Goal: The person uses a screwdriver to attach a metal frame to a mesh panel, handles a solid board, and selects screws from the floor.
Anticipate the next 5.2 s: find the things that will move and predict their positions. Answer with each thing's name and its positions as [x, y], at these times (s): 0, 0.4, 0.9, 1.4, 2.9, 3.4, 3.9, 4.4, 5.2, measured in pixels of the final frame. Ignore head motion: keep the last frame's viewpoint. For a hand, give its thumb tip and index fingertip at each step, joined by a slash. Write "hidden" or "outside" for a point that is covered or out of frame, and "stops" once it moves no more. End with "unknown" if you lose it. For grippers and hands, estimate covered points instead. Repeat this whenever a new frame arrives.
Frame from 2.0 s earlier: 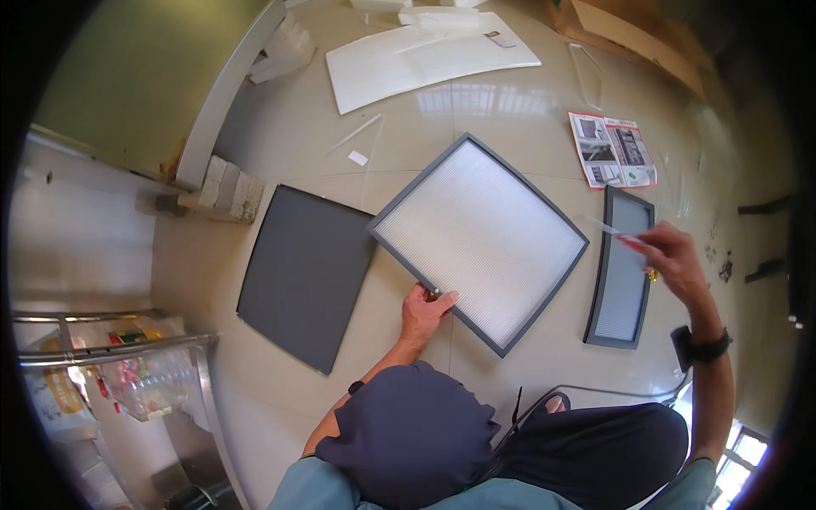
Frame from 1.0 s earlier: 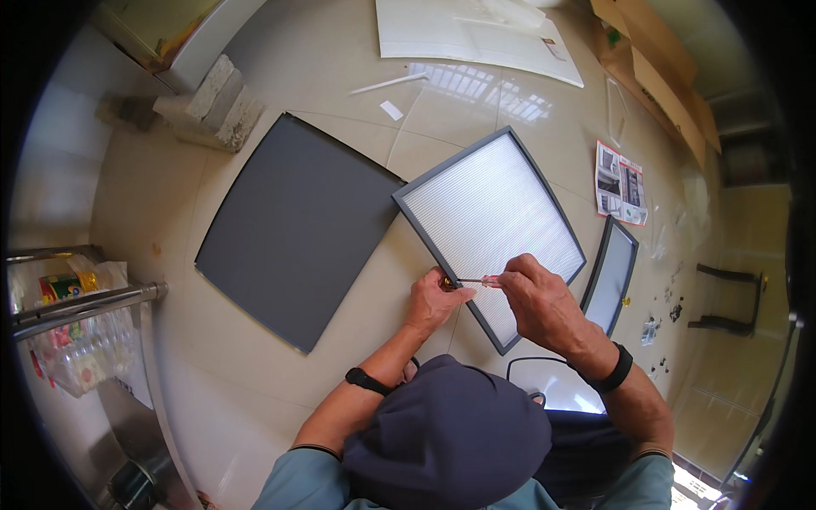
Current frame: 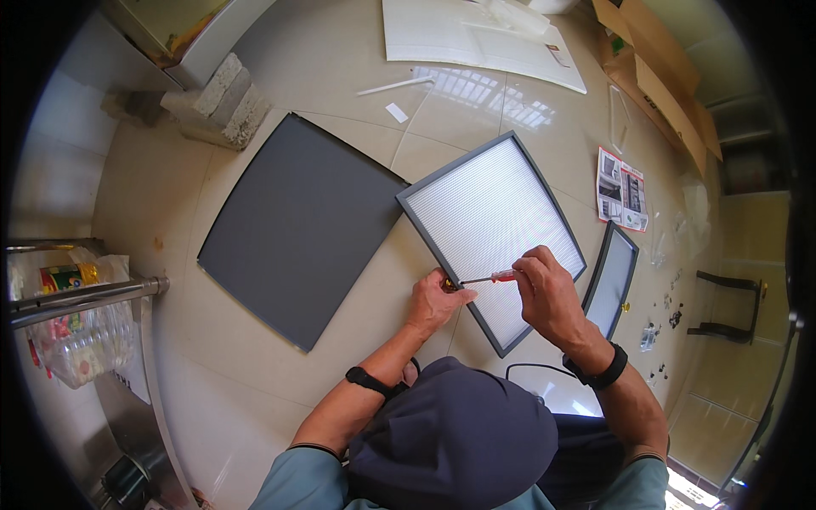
red-handled screwdriver: [495, 277] [483, 283] [476, 286] [481, 288] [492, 258] [501, 271] [492, 287] [494, 277] [478, 276]
left hand: [474, 291]/[459, 282] [473, 290]/[459, 281] [472, 289]/[459, 285] [470, 292]/[462, 285] [436, 261]/[459, 262] [446, 255]/[461, 268] [434, 241]/[452, 252] [451, 242]/[461, 253] [441, 243]/[457, 251]
right hand: [519, 278]/[518, 271] [502, 295]/[499, 289] [495, 296]/[499, 289] [504, 294]/[509, 287] [502, 263]/[512, 261] [511, 280]/[519, 277] [503, 292]/[509, 291] [504, 287]/[516, 285] [493, 285]/[503, 278]

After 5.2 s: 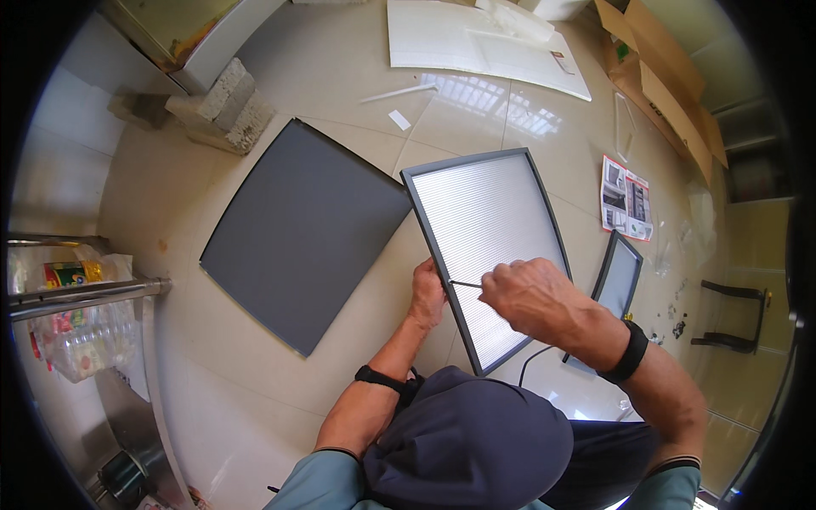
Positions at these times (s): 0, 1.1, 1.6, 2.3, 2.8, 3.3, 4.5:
large gray-framed mesh panel: [490, 251] [497, 260] [497, 259] [491, 258] [496, 260] [559, 266] [488, 277]
red-handled screwdriver: [478, 286] [450, 285] [456, 287] [671, 248] [608, 426] [590, 409] [596, 417]
left hand: [443, 252]/[458, 260] [451, 266]/[468, 268] [445, 267]/[466, 271] [429, 256]/[447, 256] [450, 275]/[444, 278] [542, 235]/[521, 254] [425, 275]/[424, 288]
right hand: [492, 295]/[503, 289] [495, 303]/[496, 298] [491, 298]/[494, 308] [665, 252]/[661, 242] [602, 426]/[594, 432] [579, 411]/[577, 414] [548, 316]/[534, 315]

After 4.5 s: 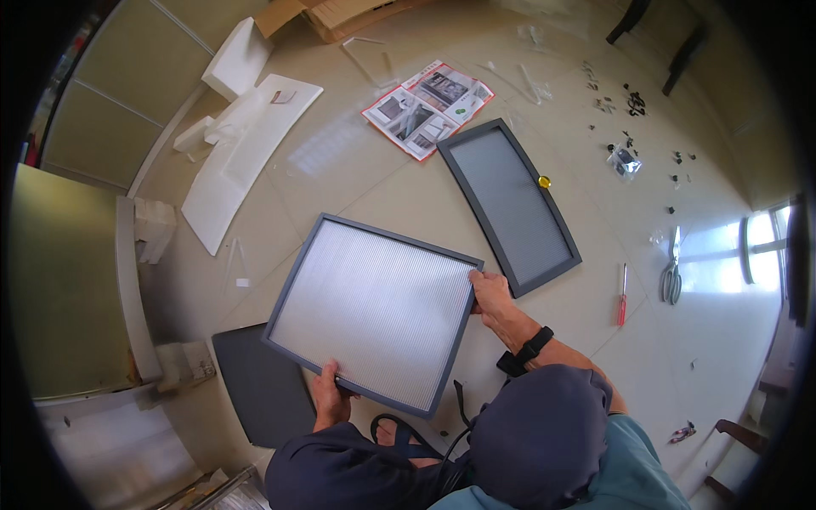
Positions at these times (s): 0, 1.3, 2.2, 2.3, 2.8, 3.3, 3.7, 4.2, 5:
large gray-framed mesh panel: [375, 311] [383, 309] [396, 301] [396, 300] [410, 302] [429, 288] [416, 294] [400, 311] [408, 313]
solid dark gray board: [260, 386] [260, 386] [260, 386] [260, 386] [260, 390] [264, 391] [260, 382] [197, 327] [296, 289]
left hand: [327, 358]/[343, 361] [362, 359]/[369, 368] [313, 394]/[299, 390] [310, 392]/[296, 389] [305, 407]/[301, 399] [303, 404]/[300, 396] [293, 399]/[289, 392] [231, 397]/[227, 414] [260, 356]/[262, 342]
right hand: [469, 272]/[463, 281] [466, 284]/[476, 295] [484, 275]/[488, 295] [482, 277]/[486, 297] [496, 266]/[496, 284] [515, 223]/[520, 249] [498, 239]/[505, 261] [475, 256]/[483, 276] [473, 249]/[470, 274]

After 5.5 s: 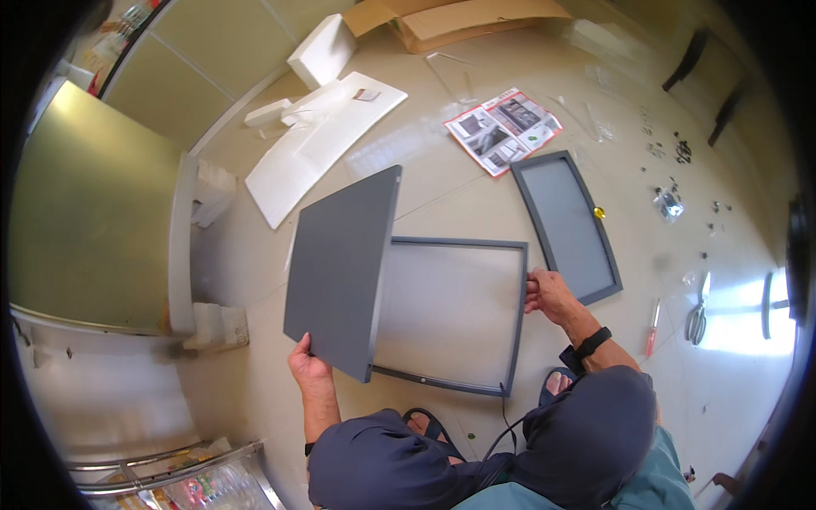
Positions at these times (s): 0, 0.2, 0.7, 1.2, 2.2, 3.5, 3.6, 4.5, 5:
large gray-framed mesh panel: [446, 314] [442, 309] [444, 307] [444, 301] [460, 336] hidden hidden hidden [410, 318]
solid dark gray board: [339, 270] [337, 275] [351, 284] [363, 280] [386, 295] [407, 315] [413, 316] [405, 310] [400, 328]
left hand: [303, 334]/[308, 324] [304, 336]/[309, 325] [313, 340]/[318, 330] [325, 334]/[326, 322] [357, 356]/[356, 345] [377, 379]/[379, 398] [358, 375]/[360, 391] [327, 329]/[322, 317] [341, 345]/[325, 334]
right hand: [533, 267]/[521, 286] [540, 272]/[516, 277] [534, 273]/[510, 275] [490, 268]/[472, 262] [467, 260]/[447, 264] [475, 287]/[472, 290] [486, 290]/[486, 298] [540, 292]/[530, 286] [530, 294]/[525, 284]

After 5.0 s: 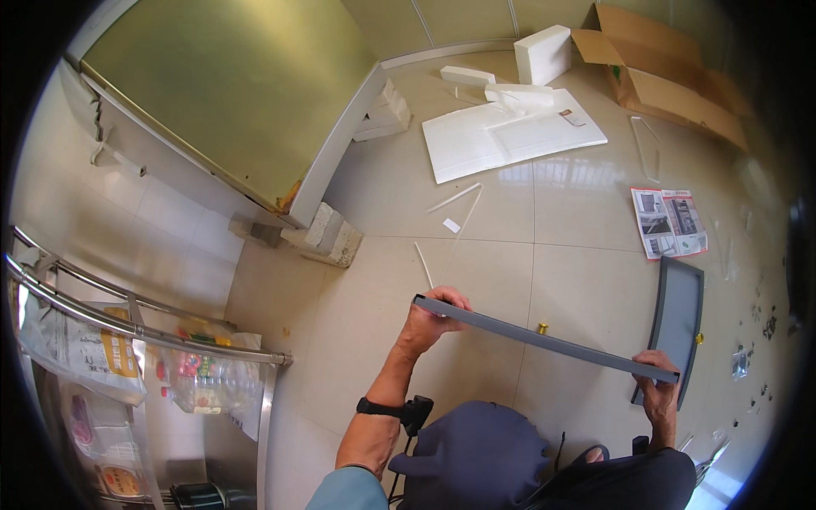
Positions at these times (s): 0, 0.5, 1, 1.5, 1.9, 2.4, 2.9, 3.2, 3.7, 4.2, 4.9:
large gray-framed mesh panel: [546, 339] [547, 336] [528, 367] [527, 371] [529, 366] [532, 365] [529, 367] [530, 364] [532, 363] [530, 358] [534, 321]
solid dark gray board: [543, 344] [545, 342] [517, 407] [513, 434] [514, 421] [519, 415] [513, 425] [516, 416] [516, 417] [515, 408] [533, 325]
left hand: [464, 326]/[459, 309] [464, 323]/[456, 313] [455, 338]/[456, 335] [461, 341]/[469, 327] [463, 331]/[470, 315] [463, 330]/[470, 315] [463, 329]/[469, 313] [464, 324]/[471, 308] [466, 323]/[473, 306] [465, 314]/[469, 297] [469, 347]/[472, 328]
right hand: [638, 372]/[640, 362] [628, 366]/[630, 356] [617, 388]/[613, 374] [611, 392]/[610, 374] [616, 385]/[614, 369] [622, 381]/[617, 365] [616, 384]/[616, 367] [615, 382]/[618, 362] [615, 381]/[618, 360] [617, 381]/[618, 363] [576, 393]/[578, 389]

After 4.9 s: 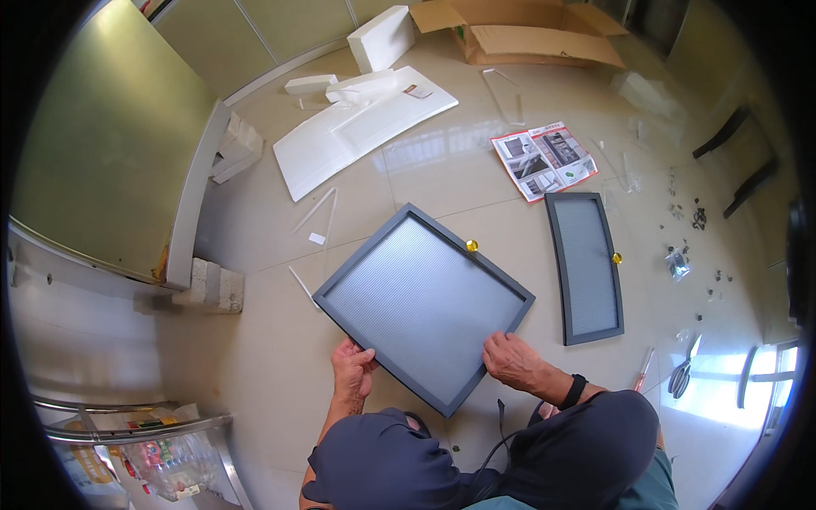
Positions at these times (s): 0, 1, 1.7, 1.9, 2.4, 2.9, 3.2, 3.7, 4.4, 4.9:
large gray-framed mesh panel: [425, 305] [429, 326] [433, 330] [432, 330] [433, 332] [431, 331] [432, 331] [437, 328] [436, 326] [432, 331]
solid dark gray board: [425, 309] [432, 331] [436, 334] [435, 333] [435, 335] [433, 335] [435, 334] [438, 332] [436, 330] [431, 335]
left hand: [370, 351]/[367, 331] [376, 362]/[377, 351] [385, 364]/[382, 359] [384, 363]/[382, 360] [383, 367]/[381, 366] [385, 367]/[382, 367] [385, 367]/[380, 366] [386, 366]/[381, 365] [379, 370]/[375, 369] [374, 371]/[371, 369]
right hand: [498, 358]/[498, 353] [486, 281]/[489, 277] [490, 286]/[495, 274] [487, 286]/[492, 272] [487, 286]/[491, 273] [484, 286]/[490, 274] [485, 286]/[489, 275] [489, 286]/[494, 273] [475, 287]/[470, 277] [469, 286]/[477, 281]

